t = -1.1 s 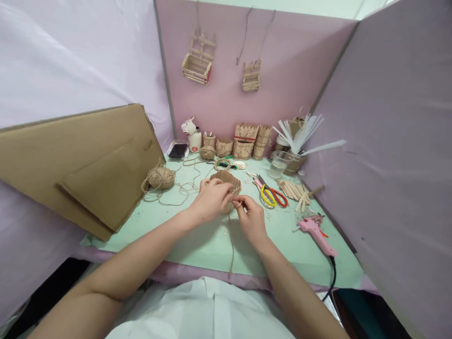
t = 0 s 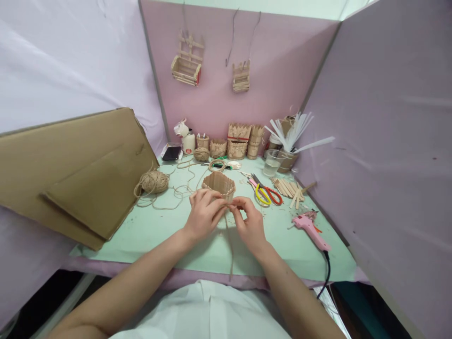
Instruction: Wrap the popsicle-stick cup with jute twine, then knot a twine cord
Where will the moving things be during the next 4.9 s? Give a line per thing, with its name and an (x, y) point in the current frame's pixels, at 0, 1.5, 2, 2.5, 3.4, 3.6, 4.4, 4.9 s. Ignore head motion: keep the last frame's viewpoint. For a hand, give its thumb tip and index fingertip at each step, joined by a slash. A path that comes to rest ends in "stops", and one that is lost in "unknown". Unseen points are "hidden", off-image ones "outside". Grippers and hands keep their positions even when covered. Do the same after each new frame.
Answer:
scissors with yellow and red handles: (265, 193) (227, 212) (228, 212) (253, 190) (272, 204) stops
short jute twine piece: (228, 205) (203, 197) (199, 198) (210, 196) (219, 202) (218, 203) (221, 201) (225, 199)
left hand: (225, 208)/(227, 204) (200, 195)/(201, 192) (204, 196)/(205, 196) (205, 196)/(205, 196) (217, 204)/(218, 202) (216, 207)/(219, 205) (214, 199)/(213, 206) (225, 204)/(223, 203)
right hand: (233, 208)/(231, 203) (225, 218)/(230, 208) (225, 217)/(231, 209) (247, 194)/(254, 193) (221, 208)/(219, 203) (220, 207)/(217, 207) (227, 204)/(229, 204) (228, 200)/(233, 199)

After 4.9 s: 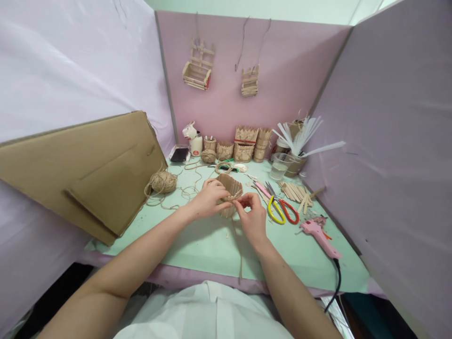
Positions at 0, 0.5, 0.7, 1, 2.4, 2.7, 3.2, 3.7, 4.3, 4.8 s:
popsicle-stick cup: (228, 194) (229, 196) (228, 195) (226, 199) stops
pink hot glue gun: (319, 238) (319, 238) (319, 238) (317, 230) (247, 211) stops
short jute twine piece: (233, 201) (232, 199) (231, 197) (222, 187) (222, 192) stops
left hand: (233, 206)/(231, 204) (232, 205)/(231, 204) (229, 202)/(226, 203) (217, 192)/(217, 191) (217, 199)/(219, 194) (217, 199)/(219, 194) (217, 199)/(218, 197) stops
right hand: (236, 201)/(241, 200) (248, 198)/(255, 197) (298, 209)/(305, 207) (308, 231)/(321, 236) (252, 220)/(241, 218) (252, 221)/(241, 218) (252, 220)/(241, 220) (251, 222)/(244, 226) stops

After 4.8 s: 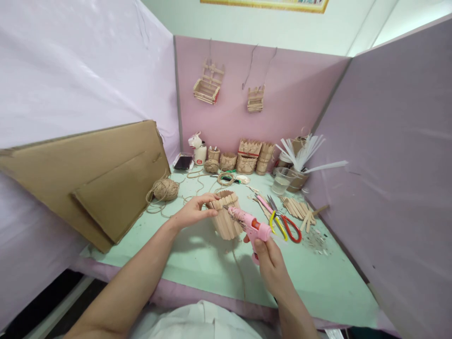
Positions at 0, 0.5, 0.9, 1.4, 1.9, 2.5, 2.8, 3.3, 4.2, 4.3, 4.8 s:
popsicle-stick cup: (227, 215) (226, 215) (227, 215) (230, 214) (233, 216) (233, 217) (233, 218) (233, 218) (237, 235) (236, 235) (234, 236)
pink hot glue gun: (252, 227) (250, 228) (248, 231) (309, 232) (313, 249) (326, 264) stops
short jute twine piece: (225, 205) (226, 206) (227, 206) (228, 205) (233, 206) (234, 214) stops
left hand: (218, 212)/(220, 210) (220, 213)/(222, 209) (223, 213)/(222, 210) (224, 211)/(222, 209) (229, 212)/(226, 210) (235, 220)/(228, 217) (234, 221)/(227, 219) (234, 222)/(225, 220) (228, 217)/(228, 217) (228, 214)/(229, 214) (229, 216)/(231, 218)
right hand: (255, 238)/(244, 239) (253, 241)/(245, 242) (252, 244)/(247, 248) (309, 238)/(315, 242) (304, 237)/(307, 236) (241, 213)/(239, 217) (242, 213)/(241, 217) (242, 213)/(245, 212) (242, 220)/(239, 204) stops

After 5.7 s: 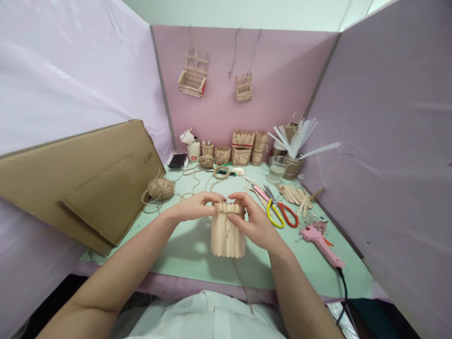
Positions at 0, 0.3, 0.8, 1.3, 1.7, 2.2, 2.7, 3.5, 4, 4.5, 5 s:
popsicle-stick cup: (228, 230) (230, 228) (232, 207) (225, 195) (223, 196) (225, 197) (225, 198) (223, 201) (227, 208) (228, 206) (226, 201)
short jute twine piece: (227, 212) (228, 210) (232, 199) (225, 198) (223, 197) (225, 200) (226, 200) (225, 187) (226, 192) stops
left hand: (222, 212)/(222, 215) (217, 203)/(227, 199) (226, 215)/(225, 183) (228, 210)/(208, 174) (224, 209)/(208, 174) (223, 203)/(223, 186) (224, 203)/(223, 192) (213, 191)/(224, 194) (218, 196)/(228, 199) (222, 198)/(223, 191) (226, 202)/(214, 182)
right hand: (233, 214)/(229, 199) (234, 212)/(233, 196) (241, 204)/(249, 184) (235, 207)/(248, 182) (241, 204)/(243, 188) (233, 203)/(229, 192) (233, 202)/(229, 196) (245, 197)/(243, 190) (242, 194)/(239, 194) (246, 195)/(244, 192) (240, 197)/(243, 187)

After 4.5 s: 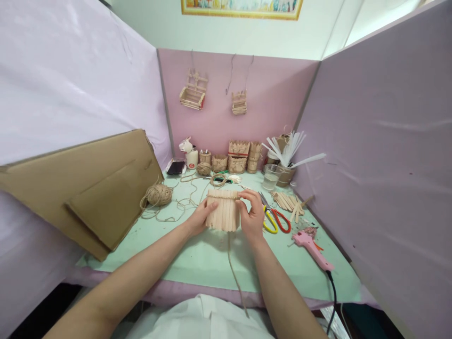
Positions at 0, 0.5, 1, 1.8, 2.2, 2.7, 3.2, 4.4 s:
popsicle-stick cup: (223, 211) (222, 206) (221, 206) (222, 209) (223, 209) (217, 203) (214, 200) (221, 211)
pink hot glue gun: (311, 250) (311, 250) (311, 250) (311, 250) (311, 250) (311, 250) (315, 236) (249, 209)
short jute twine piece: (223, 198) (221, 200) (221, 209) (222, 211) (223, 211) (216, 195) (212, 189) (220, 200)
left hand: (218, 203)/(219, 197) (222, 207)/(211, 188) (226, 218)/(208, 186) (221, 214)/(213, 189) (222, 217)/(211, 188) (218, 205)/(208, 189) (211, 197)/(204, 190) (219, 207)/(212, 191)
right hand: (240, 200)/(238, 197) (235, 202)/(238, 193) (231, 210)/(230, 203) (231, 211)/(229, 208) (240, 209)/(240, 201) (308, 242)/(322, 243) (311, 236)/(319, 244) (244, 218)/(240, 211)

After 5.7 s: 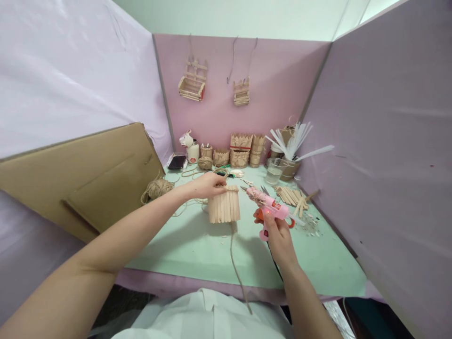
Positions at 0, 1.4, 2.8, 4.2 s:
pink hot glue gun: (268, 206) (249, 206) (280, 213) (319, 246)
right hand: (265, 212)/(255, 211) (245, 212)/(242, 219) (282, 223)/(285, 225) (235, 192)/(233, 194)

